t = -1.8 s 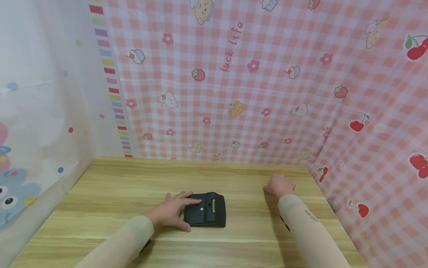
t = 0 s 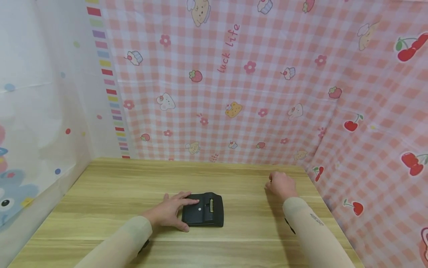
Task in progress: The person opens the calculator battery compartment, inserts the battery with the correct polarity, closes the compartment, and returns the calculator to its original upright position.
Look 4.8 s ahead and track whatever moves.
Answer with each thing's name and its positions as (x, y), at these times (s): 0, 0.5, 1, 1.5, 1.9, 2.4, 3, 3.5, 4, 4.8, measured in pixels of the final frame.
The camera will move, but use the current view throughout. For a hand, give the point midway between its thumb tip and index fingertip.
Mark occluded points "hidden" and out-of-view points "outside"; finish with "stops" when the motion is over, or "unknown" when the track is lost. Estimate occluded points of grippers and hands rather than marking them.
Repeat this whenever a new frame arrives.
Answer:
small black battery cover: hidden (269, 181) (268, 183) (255, 180) (232, 187) (215, 203) stops
right hand: (265, 181) (264, 180) (260, 181) (246, 180) (227, 189) (209, 202) stops

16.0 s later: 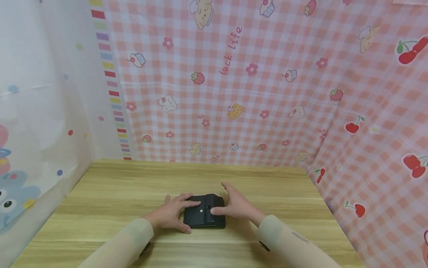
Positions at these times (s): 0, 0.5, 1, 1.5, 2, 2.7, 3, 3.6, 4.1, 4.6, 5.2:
black desktop calculator: (204, 211) (204, 211) (205, 211) (205, 211) (206, 209) (206, 204) (206, 202) (203, 198) (202, 197) (202, 195) (201, 192)
small black battery cover: (212, 205) (212, 205) (212, 206) (212, 206) (212, 203) (215, 197) (215, 195) hidden hidden hidden hidden
right hand: (216, 193) (215, 204) (215, 206) (215, 206) (217, 205) (220, 200) (219, 201) (217, 196) (218, 195) (220, 194) (221, 191)

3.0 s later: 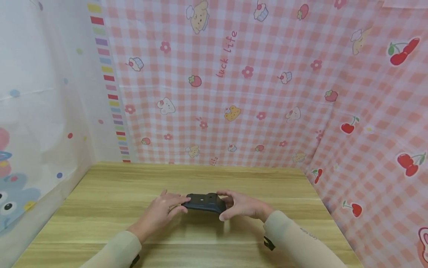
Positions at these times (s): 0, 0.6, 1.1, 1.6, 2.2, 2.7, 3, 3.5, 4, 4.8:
black desktop calculator: (204, 203) (201, 199) (200, 198) (200, 196) (199, 193) (201, 193) (202, 194) (205, 196) (210, 200) (211, 197)
left hand: (189, 201) (186, 195) (185, 193) (184, 192) (181, 191) (181, 192) (183, 194) (189, 201) (196, 206) (199, 206)
right hand: (217, 201) (215, 197) (216, 196) (218, 195) (219, 192) (221, 190) (222, 189) (225, 185) (226, 184) (226, 181)

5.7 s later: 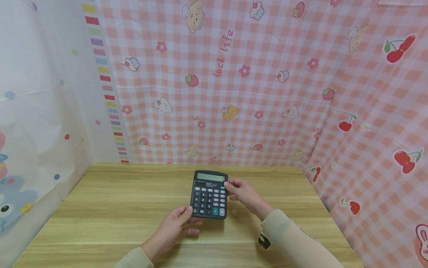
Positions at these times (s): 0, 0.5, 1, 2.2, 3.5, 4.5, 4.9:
black desktop calculator: (209, 194) (207, 191) (211, 193) (208, 194) (208, 196) (209, 183) (209, 180)
left hand: (197, 204) (196, 203) (198, 204) (193, 198) (193, 200) (195, 183) (196, 180)
right hand: (222, 182) (220, 193) (222, 201) (221, 201) (222, 200) (222, 184) (221, 180)

